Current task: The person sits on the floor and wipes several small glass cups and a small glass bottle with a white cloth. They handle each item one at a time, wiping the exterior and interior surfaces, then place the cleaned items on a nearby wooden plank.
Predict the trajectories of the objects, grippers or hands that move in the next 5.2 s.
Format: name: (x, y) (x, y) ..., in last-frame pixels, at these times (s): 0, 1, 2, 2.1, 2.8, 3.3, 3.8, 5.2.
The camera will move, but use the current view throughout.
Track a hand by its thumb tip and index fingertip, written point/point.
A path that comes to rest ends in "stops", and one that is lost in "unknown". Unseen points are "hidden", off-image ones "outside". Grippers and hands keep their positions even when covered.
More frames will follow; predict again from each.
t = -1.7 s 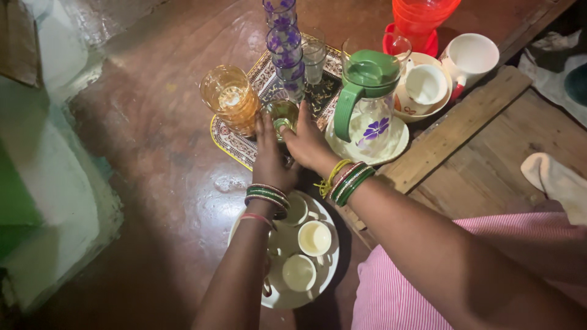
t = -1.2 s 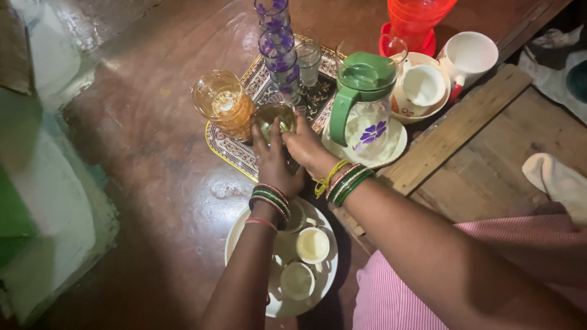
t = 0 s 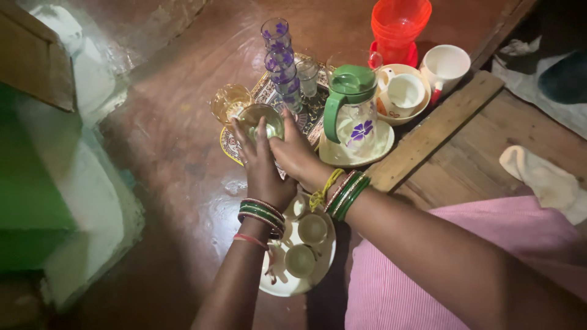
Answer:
stack of green glass bowls: (259, 126) (437, 73) (435, 110) (435, 111) (430, 112) (432, 111) (428, 113) (432, 117)
small green glass bowl: (259, 123) (470, 73) (459, 107) (460, 107) (454, 108) (458, 106) (454, 107) (512, 88)
left hand: (295, 168)/(259, 115) (482, 155)/(477, 58) (461, 156)/(432, 90) (463, 155)/(434, 89) (458, 155)/(434, 89) (448, 156)/(442, 84) (437, 152)/(422, 93) (491, 162)/(465, 85)
right hand: (272, 137)/(287, 105) (471, 93)/(458, 66) (461, 123)/(457, 104) (461, 123)/(456, 104) (455, 123)/(451, 105) (461, 119)/(452, 105) (477, 111)/(483, 94) (534, 108)/(542, 65)

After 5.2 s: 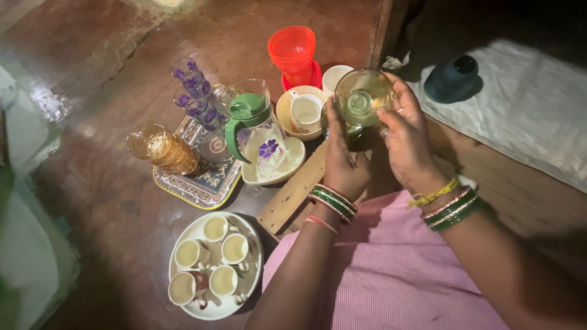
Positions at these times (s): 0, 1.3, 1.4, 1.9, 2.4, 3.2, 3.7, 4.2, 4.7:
small green glass bowl: (363, 96) (448, 138) (444, 132) (402, 130) (399, 123) (424, 125) (444, 123) (428, 129) (418, 140)
white cloth: (464, 183) (464, 183) (464, 183) (419, 165) (462, 142) (443, 104) (459, 138) (453, 104) (473, 177)
left hand: (361, 157)/(326, 97) (433, 145)/(421, 150) (431, 137)/(423, 143) (389, 135)/(396, 145) (389, 128)/(395, 138) (424, 129)/(438, 133) (428, 131)/(445, 145) (420, 134)/(425, 148) (416, 136)/(407, 127)
right hand: (379, 111)/(381, 76) (500, 161)/(476, 151) (485, 167)/(470, 159) (440, 188)/(435, 162) (469, 155)/(475, 131) (451, 138)/(450, 111) (481, 127)/(476, 108) (458, 132)/(460, 99) (471, 148)/(451, 143)

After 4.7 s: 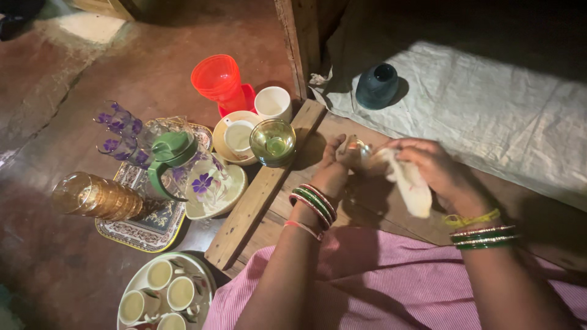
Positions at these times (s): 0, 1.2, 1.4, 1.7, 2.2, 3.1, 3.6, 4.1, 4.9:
small green glass bowl: (356, 152) (353, 147) (351, 148) (352, 149) (349, 151) (359, 148) (345, 155) (341, 144) (369, 142)
white cloth: (409, 182) (380, 192) (374, 194) (375, 201) (376, 213) (375, 138) (385, 189) (354, 145) (384, 155)
left hand: (351, 149)/(345, 140) (341, 132)/(354, 133) (341, 135)/(346, 136) (342, 130)/(354, 139) (354, 133)/(353, 137) (350, 132)/(366, 144) (341, 126)/(341, 127) (335, 127)/(333, 133) (348, 136)/(344, 145)
right hand: (401, 155)/(383, 152) (378, 161)/(360, 152) (369, 177)/(362, 167) (373, 172)/(361, 162) (367, 171)/(358, 155) (375, 167)/(361, 159) (372, 167)/(356, 162) (357, 169)/(355, 139) (387, 155)/(395, 128)

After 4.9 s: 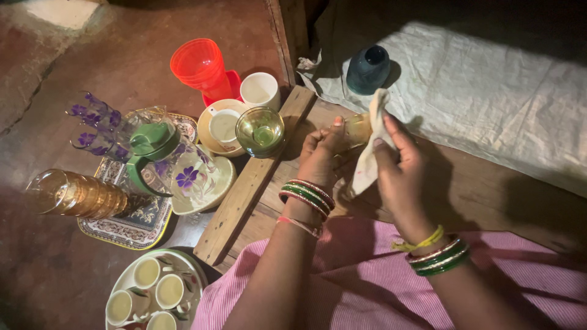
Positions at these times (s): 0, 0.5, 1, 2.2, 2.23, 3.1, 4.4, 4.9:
small green glass bowl: (358, 129) (371, 127) (349, 118) (343, 143) (339, 143) (346, 136) (334, 131) (341, 137)
white cloth: (372, 142) (378, 135) (364, 135) (364, 173) (356, 175) (366, 169) (369, 161) (345, 155)
left hand: (336, 123)/(332, 132) (353, 127)/(355, 145) (330, 120)/(351, 130) (332, 119)/(354, 131) (330, 117)/(354, 129) (330, 116)/(342, 121) (326, 113)/(329, 112) (330, 116)/(338, 126)
right hand: (376, 142)/(383, 113) (386, 131)/(387, 101) (358, 156)/(372, 118) (367, 151)/(354, 140) (363, 154)/(350, 142) (360, 171)/(355, 158) (374, 143)/(364, 127) (352, 156)/(340, 145)

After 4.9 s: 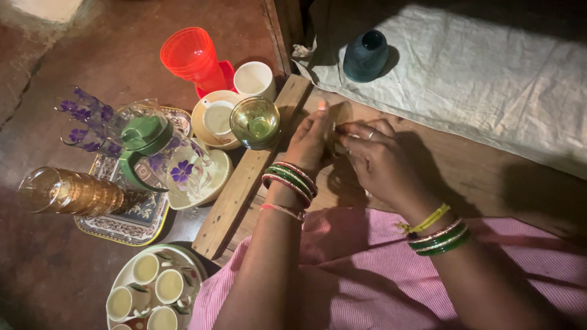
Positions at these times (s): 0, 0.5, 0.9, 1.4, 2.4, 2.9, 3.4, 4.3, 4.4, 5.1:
small green glass bowl: (337, 126) (346, 121) (337, 116) (333, 118) (386, 96) (393, 85) (388, 79) (376, 77) (374, 75) (362, 64)
white cloth: (341, 145) (355, 171) (343, 132) (360, 171) (363, 168) stops
left hand: (325, 105)/(333, 115) (333, 105)/(345, 122) (330, 103)/(331, 115) (351, 121)/(317, 104) (387, 116)/(355, 77) (395, 100)/(369, 67) (383, 102)/(362, 70) (366, 95)/(354, 68) (367, 98)/(351, 68) (360, 85)/(344, 58)
right hand: (348, 145)/(336, 134) (345, 149)/(337, 131) (360, 144)/(342, 130) (368, 129)/(362, 108) (405, 107)/(408, 87) (403, 90)/(398, 79) (387, 94)/(388, 85) (371, 90)/(384, 71) (369, 87)/(381, 67) (364, 73)/(371, 53)

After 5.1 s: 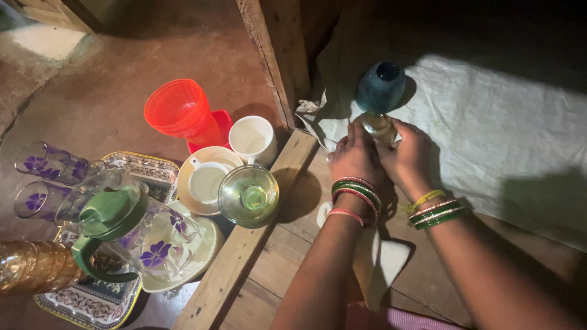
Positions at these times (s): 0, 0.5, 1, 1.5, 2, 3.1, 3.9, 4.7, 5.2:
stack of green glass bowls: (249, 195) (249, 195) (249, 195) (249, 195) (249, 195) (249, 195) (245, 202) (245, 211) (245, 211)
small green glass bowl: (376, 128) (369, 122) (365, 120) (361, 132) stops
small green glass bowl: (249, 193) (249, 193) (249, 193) (249, 193) (249, 193) (249, 193) (246, 196) (322, 191) (350, 206)
left hand: (372, 151)/(354, 120) (369, 144)/(359, 122) (376, 146)/(355, 116) (383, 175)/(368, 127) (351, 193)/(325, 151) (284, 229)/(222, 190) (282, 237)/(222, 190) (324, 230)/(332, 203) (338, 211)/(331, 204)
right hand: (378, 140)/(386, 119) (370, 136)/(384, 121) (380, 142)/(386, 119) (393, 167)/(380, 137) (358, 198)/(337, 164) (276, 196)/(255, 169) (284, 198)/(258, 167) (335, 213)/(368, 150) (339, 277)/(371, 235)

